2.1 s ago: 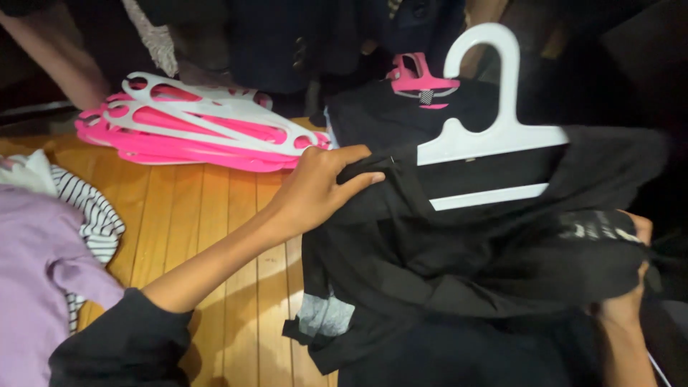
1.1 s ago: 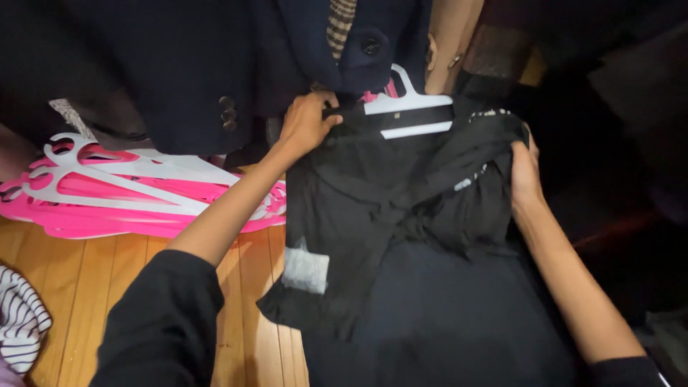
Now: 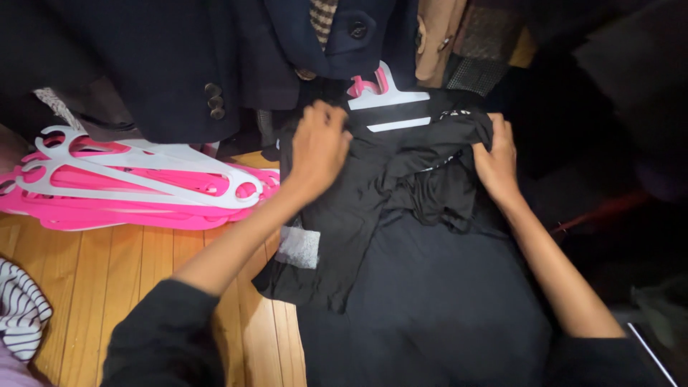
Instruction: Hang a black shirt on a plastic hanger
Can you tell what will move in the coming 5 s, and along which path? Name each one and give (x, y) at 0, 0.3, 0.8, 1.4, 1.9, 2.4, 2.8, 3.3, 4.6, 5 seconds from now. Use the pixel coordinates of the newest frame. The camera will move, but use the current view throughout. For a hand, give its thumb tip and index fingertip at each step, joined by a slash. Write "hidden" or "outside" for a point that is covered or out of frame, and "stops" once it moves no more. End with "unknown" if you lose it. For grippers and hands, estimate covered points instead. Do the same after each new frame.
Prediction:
black T-shirt with white print: (376, 188) (385, 193) (396, 256) (400, 254) (403, 250) (428, 254) (425, 247) (429, 248) (439, 310) (446, 344)
left hand: (360, 152)/(350, 138) (356, 240)/(351, 217) (235, 221)/(231, 212) (328, 290)/(298, 263) (348, 305)/(342, 290) (330, 294)/(334, 282) (327, 323)/(334, 307) (318, 325)/(321, 325) outside outside
right hand: (476, 134)/(484, 116) (506, 145)/(510, 140) (534, 345)/(517, 331) (479, 272)/(480, 257) (481, 261)/(472, 245) (617, 228)/(618, 221) (580, 273)/(570, 261) (620, 319)/(613, 307) outside/(656, 371) outside

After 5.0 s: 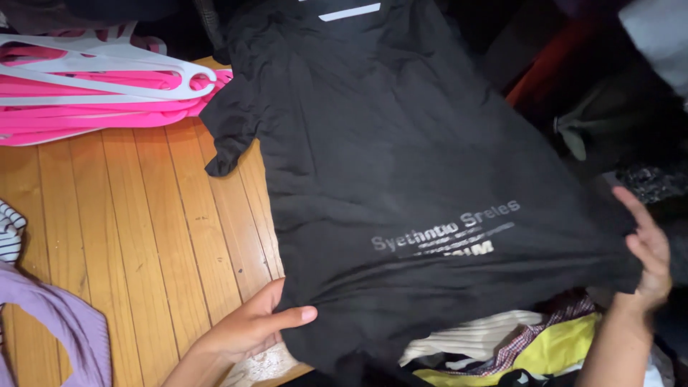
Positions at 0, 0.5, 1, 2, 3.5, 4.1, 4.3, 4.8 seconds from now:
black T-shirt with white print: (398, 177) (383, 171) (369, 142) (372, 134) (375, 129) (376, 123) (377, 124) (383, 141)
left hand: (313, 313)/(327, 284) (296, 317)/(273, 336) (298, 152)/(291, 163) (297, 43)/(270, 17) (216, 99)/(211, 89) (259, 84)/(241, 65) (309, 115)/(311, 81) (285, 123)/(274, 123)
right hand: (633, 239)/(624, 193) (561, 218)/(559, 206) (485, 145)/(485, 120) (383, 26)/(396, 2) (321, 78)/(326, 49) (323, 68)/(323, 50) (343, 44)/(327, 52) (323, 84)/(331, 81)

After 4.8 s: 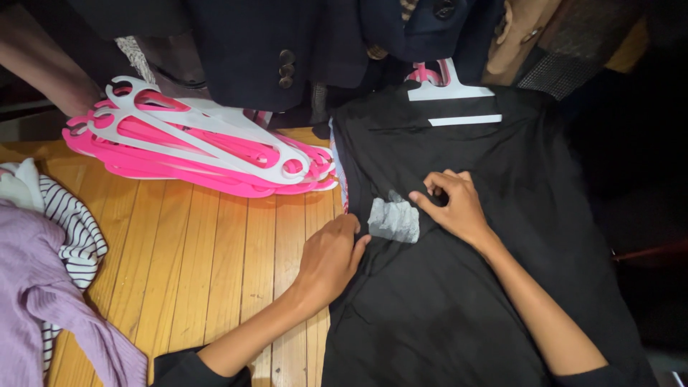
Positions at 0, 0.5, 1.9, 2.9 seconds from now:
black T-shirt with white print: (462, 263) (467, 261) (471, 267) (430, 295)
left hand: (370, 239)/(358, 232) (360, 237)/(351, 237) (370, 242)/(354, 253) (250, 276)/(245, 258)
right hand: (415, 193)/(425, 193) (438, 179)/(448, 163) (394, 212)/(388, 183) (357, 212)/(350, 186)

